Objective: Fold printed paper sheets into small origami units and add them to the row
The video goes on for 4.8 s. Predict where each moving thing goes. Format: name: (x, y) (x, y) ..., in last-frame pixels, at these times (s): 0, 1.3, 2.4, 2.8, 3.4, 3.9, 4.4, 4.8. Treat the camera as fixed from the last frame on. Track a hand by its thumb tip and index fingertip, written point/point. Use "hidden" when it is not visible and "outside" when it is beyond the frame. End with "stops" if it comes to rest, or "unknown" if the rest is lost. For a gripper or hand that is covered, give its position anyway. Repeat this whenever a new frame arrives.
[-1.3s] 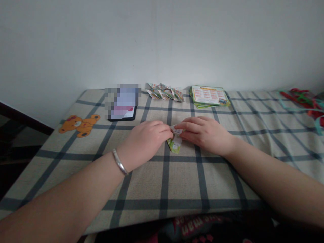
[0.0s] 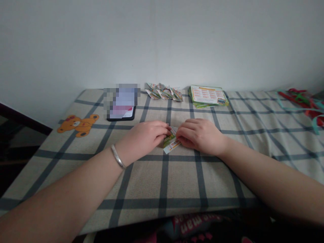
left hand: (165, 134)/(169, 136) (168, 139)/(172, 135) (171, 136)/(168, 137) (170, 133)/(169, 134) (171, 139)/(170, 136) (170, 134)/(168, 136) stops
right hand: (178, 140)/(178, 137) (186, 139)/(183, 137) (177, 134)/(179, 135) (178, 132)/(179, 133) (180, 140)/(178, 140) (180, 133)/(181, 135) (180, 132)/(181, 133) (180, 130)/(182, 130)

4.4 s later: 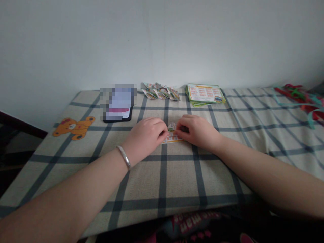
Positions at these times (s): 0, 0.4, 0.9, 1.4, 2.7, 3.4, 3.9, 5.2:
left hand: (168, 133)/(165, 135) (166, 134)/(168, 133) (164, 140)/(173, 138) (163, 141)/(170, 139) (157, 137)/(165, 140) (157, 136)/(161, 143) (155, 136)/(159, 145) (161, 131)/(170, 118)
right hand: (177, 131)/(179, 132) (178, 129)/(180, 129) (180, 127)/(178, 129) (179, 137)/(174, 137) (196, 130)/(186, 136) unknown

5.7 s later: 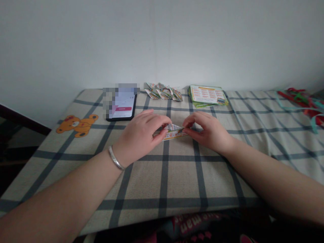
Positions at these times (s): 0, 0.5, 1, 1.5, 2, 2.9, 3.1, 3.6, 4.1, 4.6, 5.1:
folded printed paper sheet: (173, 131) (174, 131) (175, 133) (176, 132) (175, 131) (172, 139) (174, 137) (175, 133) stops
left hand: (166, 128)/(169, 125) (169, 134)/(172, 134) (171, 140)/(170, 141) (163, 138)/(166, 136) (159, 132)/(163, 134) (162, 132)/(170, 136) (166, 136)/(172, 140) (173, 145)/(171, 139) (173, 139)/(171, 138) (172, 137)/(168, 137) (170, 136)/(167, 137)
right hand: (185, 130)/(185, 128) (184, 133)/(184, 134) (182, 136)/(183, 135) (187, 130)/(182, 130) (185, 132)/(180, 130) (183, 139)/(180, 139) (185, 137)/(183, 136) (184, 137)/(184, 138) (181, 132)/(183, 132) (178, 133)/(181, 134) (177, 133)/(180, 134)

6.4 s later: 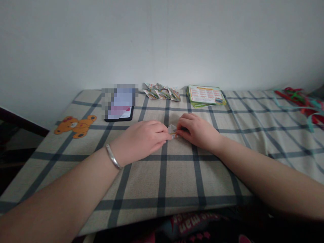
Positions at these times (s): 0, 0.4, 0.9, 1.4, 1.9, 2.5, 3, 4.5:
left hand: (165, 141)/(170, 140) (166, 141)/(167, 142) (165, 142)/(168, 141) (166, 144)/(170, 141) (155, 140)/(163, 142) (154, 138)/(160, 144) (156, 138)/(159, 144) (166, 143)/(170, 127)
right hand: (177, 131)/(179, 132) (179, 138)/(172, 138) (180, 139)/(174, 140) (186, 138)/(180, 140) (191, 136)/(186, 139) (196, 135)/(191, 139) (198, 135)/(193, 139) (182, 134)/(178, 130)

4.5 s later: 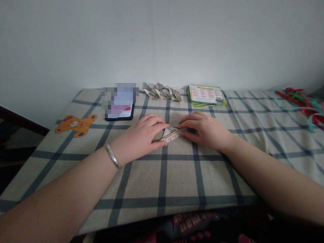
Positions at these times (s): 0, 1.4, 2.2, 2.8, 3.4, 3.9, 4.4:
left hand: (167, 142)/(170, 127) (168, 142)/(176, 124) (167, 133)/(167, 133) (169, 133)/(166, 137) (170, 133)/(167, 138) (170, 134)/(168, 139) (171, 133)/(170, 138)

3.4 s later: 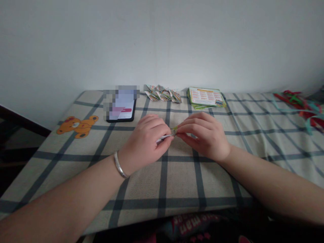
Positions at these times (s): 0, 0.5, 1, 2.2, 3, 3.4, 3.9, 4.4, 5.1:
folded printed paper sheet: (173, 133) (174, 133) (175, 133) (175, 133) (175, 132) (171, 127) (172, 129) (175, 123) (175, 127)
left hand: (171, 135)/(168, 140) (171, 136)/(169, 141) (172, 135)/(171, 140) (172, 136)/(171, 141) (172, 136)/(172, 137) (168, 131)/(170, 122) (169, 131)/(169, 132) (165, 128)/(165, 129) (168, 136)/(178, 130)
right hand: (180, 137)/(178, 134) (180, 136)/(179, 136) (179, 136)/(180, 138) (182, 136)/(182, 138) (180, 135)/(180, 137) (186, 130)/(190, 132) (183, 132)/(180, 128) (187, 122)/(187, 122) (183, 123)/(182, 118)

